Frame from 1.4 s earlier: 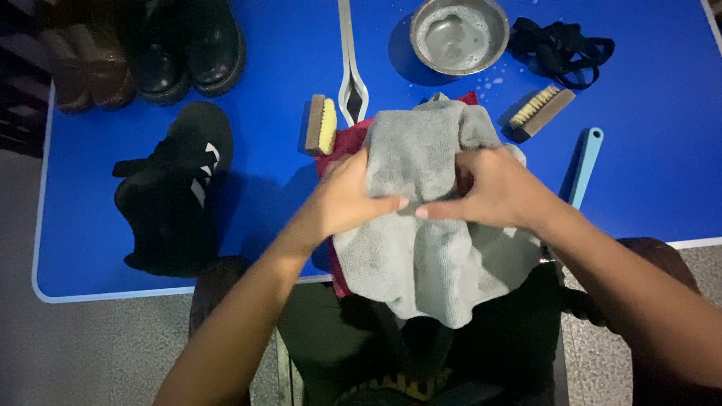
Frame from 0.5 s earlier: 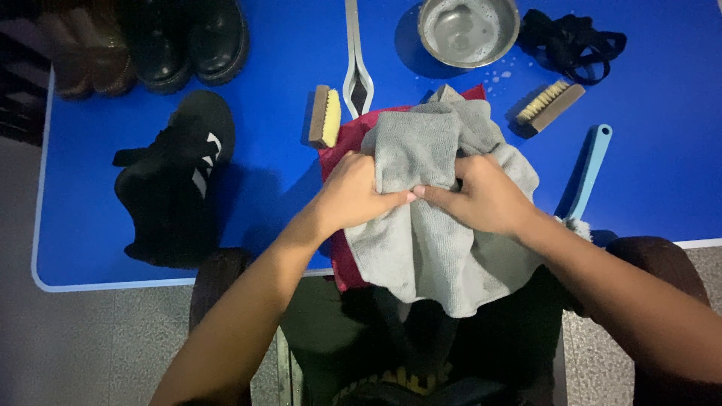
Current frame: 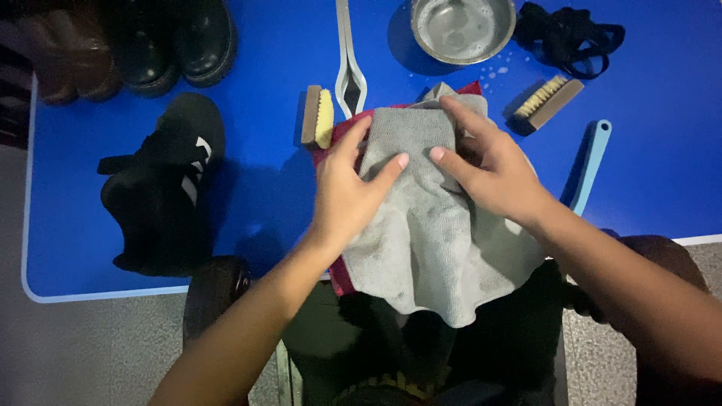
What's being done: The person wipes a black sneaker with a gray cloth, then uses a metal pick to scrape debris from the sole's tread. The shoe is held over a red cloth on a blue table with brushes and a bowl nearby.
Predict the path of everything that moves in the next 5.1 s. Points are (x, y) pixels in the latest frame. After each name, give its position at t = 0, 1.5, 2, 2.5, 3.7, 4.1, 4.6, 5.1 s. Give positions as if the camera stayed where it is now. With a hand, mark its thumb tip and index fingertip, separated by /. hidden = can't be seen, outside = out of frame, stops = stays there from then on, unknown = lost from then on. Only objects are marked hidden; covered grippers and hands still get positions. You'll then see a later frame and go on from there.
black sneaker with white stripes: (415, 336) (415, 348) (409, 350) (413, 350) (415, 345) (418, 343) (418, 347) (418, 337)
light gray cloth: (431, 212) (421, 227) (428, 230) (440, 233) (431, 228) (437, 224) stops
left hand: (408, 159)/(370, 117) (382, 153)/(386, 131) (372, 155)/(377, 137) (331, 152)/(389, 128) (362, 124)/(396, 120) (380, 153)/(376, 123) (389, 206)/(398, 128) (388, 197)/(398, 174)
right hand: (433, 152)/(437, 97) (420, 157)/(426, 87) (377, 126)/(403, 142) (349, 184)/(366, 104) (355, 183)/(394, 118) (374, 178)/(405, 168) (390, 215)/(405, 107) (424, 197)/(433, 172)

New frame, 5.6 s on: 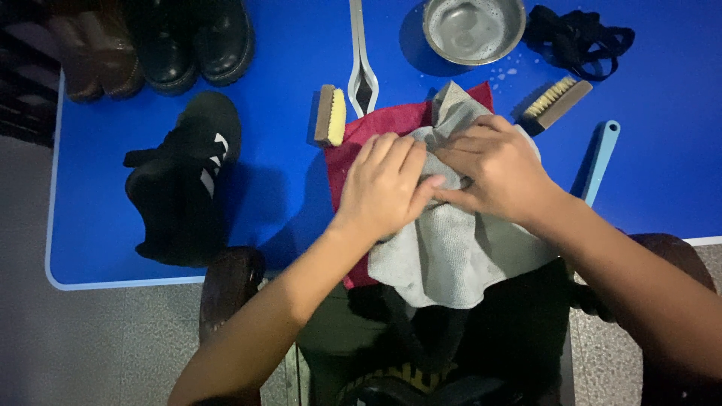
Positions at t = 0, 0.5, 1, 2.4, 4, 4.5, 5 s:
black sneaker with white stripes: (426, 327) (422, 326) (422, 327) (423, 330) (421, 231) (412, 221) (399, 214)
light gray cloth: (451, 217) (448, 215) (448, 215) (442, 204) (638, 141) (648, 174) (648, 174)
beige-gray cloth: (455, 106) (455, 106) (455, 106) (455, 106) (455, 106) (479, 176) (616, 90)
left hand: (443, 183)/(423, 144) (438, 174)/(404, 171) (407, 156)/(397, 151) (318, 130)/(357, 111) (415, 149)/(413, 141) (370, 121)/(386, 125) (354, 114)/(352, 100)
right hand: (426, 195)/(438, 161) (427, 193)/(433, 168) (421, 180)/(417, 155) (446, 132)/(457, 124) (662, 85)/(693, 89) (510, 181)/(490, 164) (712, 94)/(709, 78)

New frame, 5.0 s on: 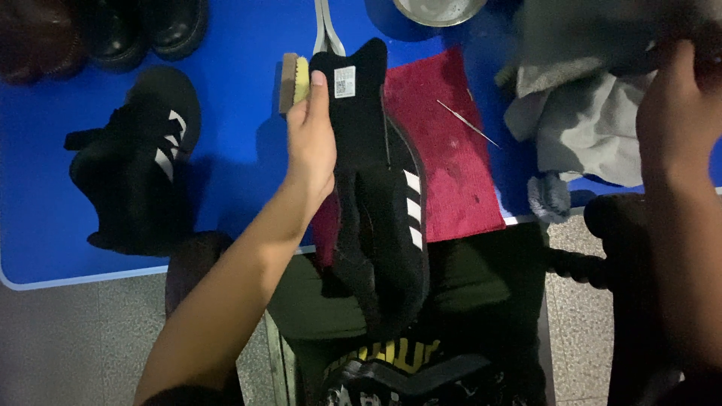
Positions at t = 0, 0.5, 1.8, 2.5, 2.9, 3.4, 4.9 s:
black sneaker with white stripes: (372, 186) (376, 184) (395, 154) (294, 121) (236, 117) (241, 123) (394, 124)
thin metal pick: (467, 123) (467, 123) (461, 127) (459, 130) (343, 177) (425, 143) (463, 205)
red cloth: (446, 158) (446, 158) (446, 158) (446, 158) (406, 155) (398, 169) (460, 127)
left hand: (316, 79)/(315, 66) (313, 80)/(337, 103) (377, 149)/(377, 129) (249, 119)/(247, 142) (183, 130)/(170, 136) (191, 137)/(173, 138) (327, 120)/(303, 110)
right hand: (680, 43)/(678, 27) (422, 209)/(405, 152) (470, 141)/(477, 134) (466, 132)/(470, 131) (354, 183)/(353, 176) (416, 99)/(416, 97) (459, 182)/(456, 185)

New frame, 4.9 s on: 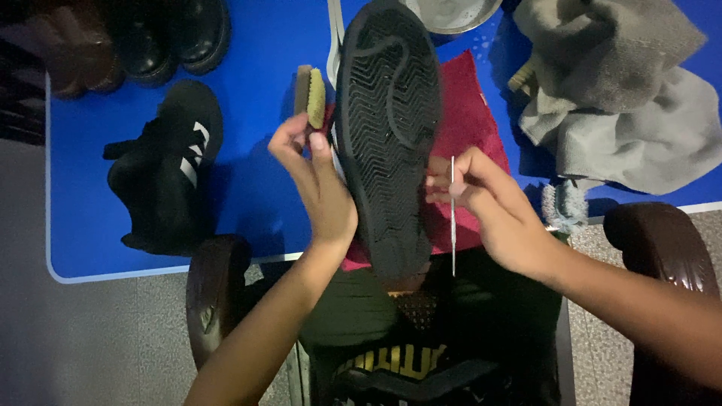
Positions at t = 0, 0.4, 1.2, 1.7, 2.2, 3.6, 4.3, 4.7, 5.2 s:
black sneaker with white stripes: (386, 135) (388, 130) (374, 143) (370, 135) (348, 108) (327, 144) stops
thin metal pick: (453, 214) (457, 225) (458, 223) (452, 205) (520, 114) (490, 151) (483, 152) (480, 154) (498, 134)
left hand: (319, 133)/(300, 123) (397, 180)/(329, 88) (353, 218)/(286, 69) (348, 68)/(369, 16) (196, 36)/outside (191, 115)/(243, 83) (193, 115)/(244, 85) stops
right hand: (453, 191)/(451, 194) (462, 201)/(465, 206) (460, 198)/(463, 209) (458, 185)/(462, 193) (523, 124)/(530, 128) (472, 153)/(473, 151) (466, 154)/(467, 155) (466, 154)/(463, 158) (488, 124)/(483, 139)

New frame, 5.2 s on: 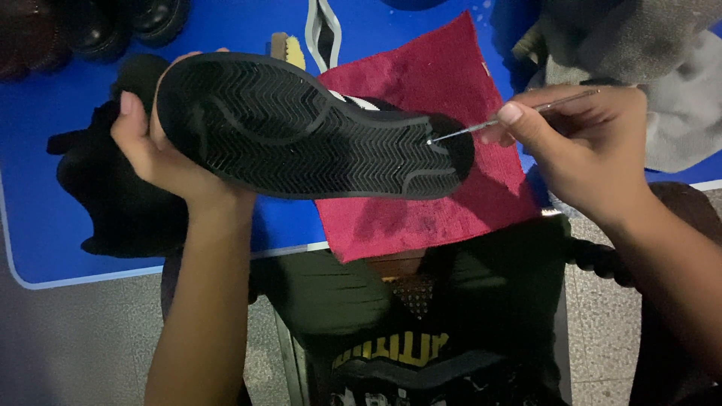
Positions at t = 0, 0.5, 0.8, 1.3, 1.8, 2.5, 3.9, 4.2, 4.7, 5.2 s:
thin metal pick: (511, 116) (519, 91) (506, 106) (488, 136) (498, 133) (482, 145) (515, 97) (533, 109) (497, 130) (449, 160)
left hand: (127, 103)/(203, 69) (121, 101)/(196, 76) (128, 93)/(200, 70) (126, 95)/(201, 72) (132, 92)/(200, 74) (133, 93)/(205, 70) (136, 93)/(198, 81) (138, 91)/(197, 63) (138, 88)/(201, 67) (130, 91)/(199, 76)
right hand: (501, 105)/(493, 122) (490, 90)/(488, 82) (499, 111)/(491, 102) (478, 145)/(469, 128) (488, 136)/(488, 135) (473, 152)/(468, 145) (503, 107)/(498, 98) (522, 113)/(517, 108) (492, 147)/(492, 128) (464, 180)/(453, 165)

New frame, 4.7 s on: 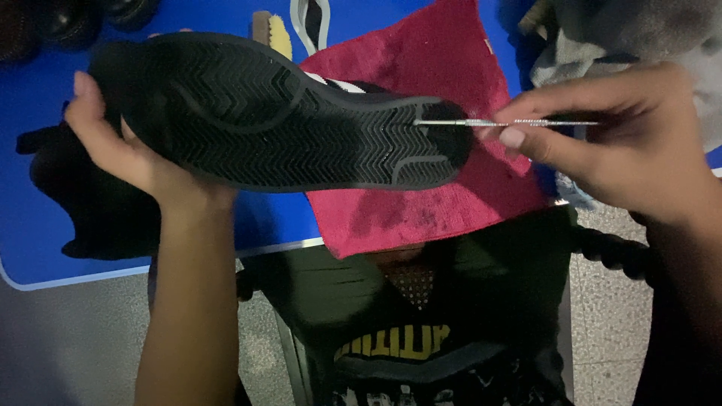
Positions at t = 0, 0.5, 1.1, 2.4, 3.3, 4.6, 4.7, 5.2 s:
black sneaker with white stripes: (293, 116) (282, 121) stops
thin metal pick: (505, 122) (451, 156) (436, 166) (442, 134) (428, 145) (461, 197) (456, 195) (495, 178)
left hand: (83, 83)/(161, 56) (73, 87)/(158, 67) (74, 87)/(140, 79) (61, 84)/(138, 62) (70, 81)/(145, 45) (74, 75)/(132, 53) (76, 74)/(136, 46) (67, 72)/(126, 40)
right hand: (499, 141)/(499, 120) (468, 179)/(455, 163) (470, 188)/(452, 175) (473, 147)/(454, 135) (456, 161)/(435, 146) (470, 208)/(438, 199) (459, 212)/(431, 208) (519, 171)/(520, 175)

